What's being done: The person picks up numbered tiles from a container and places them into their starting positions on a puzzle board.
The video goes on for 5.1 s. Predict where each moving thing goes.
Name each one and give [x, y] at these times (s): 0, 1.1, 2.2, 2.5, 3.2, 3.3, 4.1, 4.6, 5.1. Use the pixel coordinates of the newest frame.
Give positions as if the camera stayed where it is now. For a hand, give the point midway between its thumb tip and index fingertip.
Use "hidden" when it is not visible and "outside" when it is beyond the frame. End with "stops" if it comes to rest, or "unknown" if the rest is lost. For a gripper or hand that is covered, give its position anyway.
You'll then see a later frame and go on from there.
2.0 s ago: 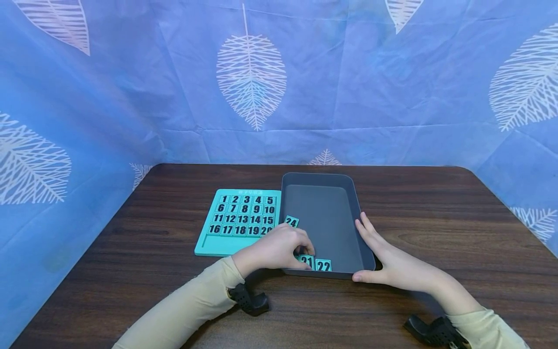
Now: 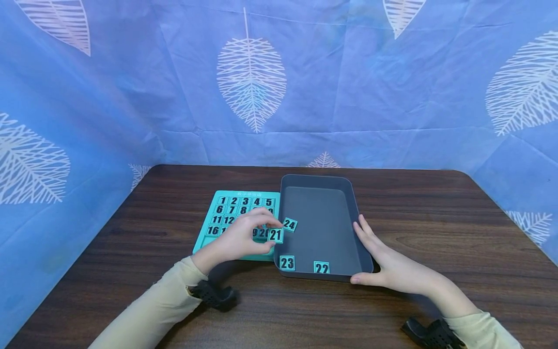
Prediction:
teal number 21 tile: [276, 236] [225, 240] [211, 241] stops
left hand: [285, 237] [236, 240] [220, 241] [218, 242] [215, 242] [216, 242] [258, 228] [309, 241] [327, 257]

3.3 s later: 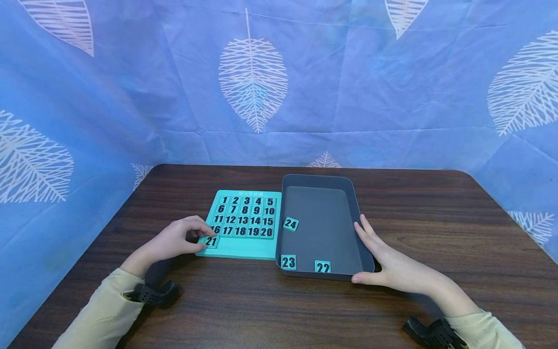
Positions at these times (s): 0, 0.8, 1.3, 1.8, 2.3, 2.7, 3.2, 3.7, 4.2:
left hand: [217, 241] [260, 227] [310, 240] [328, 257] [327, 263] [326, 265] [327, 268] [330, 267] [330, 264]

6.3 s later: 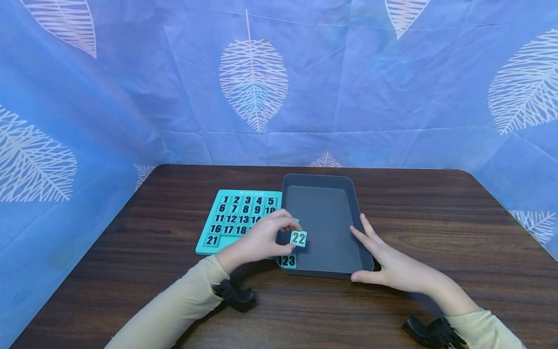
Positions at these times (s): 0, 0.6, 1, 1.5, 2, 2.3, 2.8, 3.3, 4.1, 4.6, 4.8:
teal number 22 tile: [298, 238] [289, 235] [280, 232] [267, 232] [251, 234] [241, 237] [232, 238] [226, 240] stops
left hand: [305, 240] [294, 236] [286, 234] [273, 233] [258, 235] [249, 238] [240, 239] [233, 240] [230, 240] [231, 234] [242, 230]

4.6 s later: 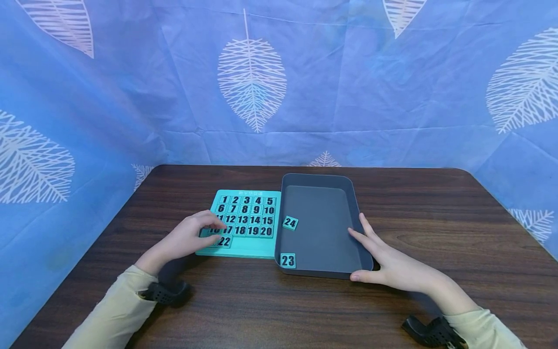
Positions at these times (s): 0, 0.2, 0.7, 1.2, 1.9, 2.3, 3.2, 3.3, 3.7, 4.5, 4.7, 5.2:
teal number 23 tile: [288, 261] [288, 261] [288, 261] [288, 261] [288, 261] [289, 260] [292, 247] [293, 244] [289, 240] [268, 234] [261, 234] [253, 240]
left hand: [230, 234] [241, 230] [277, 230] [300, 244] [305, 261] [302, 262] [307, 250] [308, 247] [304, 243] [282, 236] [277, 237] [269, 242]

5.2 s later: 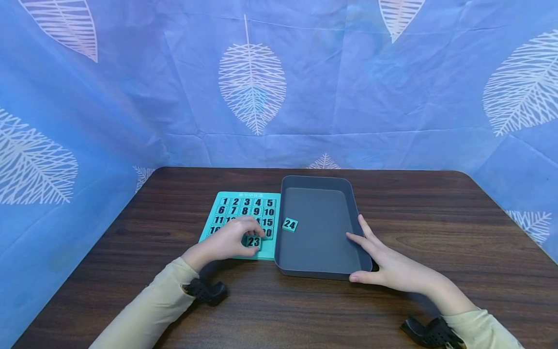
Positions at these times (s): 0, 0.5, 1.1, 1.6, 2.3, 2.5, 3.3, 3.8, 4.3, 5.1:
teal number 23 tile: [253, 241] [251, 243] [245, 243] [239, 243] [238, 243] [238, 243] hidden hidden hidden hidden
left hand: [268, 243] [266, 245] [259, 246] [253, 246] [251, 246] [253, 243] [301, 211] [308, 210] [307, 209] [309, 223]

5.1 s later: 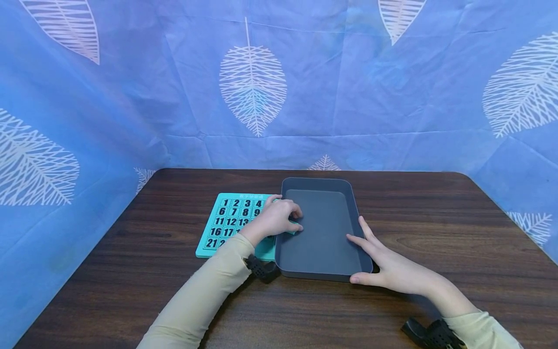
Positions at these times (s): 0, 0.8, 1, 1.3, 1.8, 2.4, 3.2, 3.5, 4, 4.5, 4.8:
teal number 24 tile: [292, 226] [292, 223] [295, 219] [293, 215] [285, 213] [270, 221] [257, 239] [256, 241] [253, 243] stops
left hand: [310, 224] [306, 227] [310, 220] [308, 214] [298, 213] [283, 221] [272, 240] [270, 243] [267, 245] stops

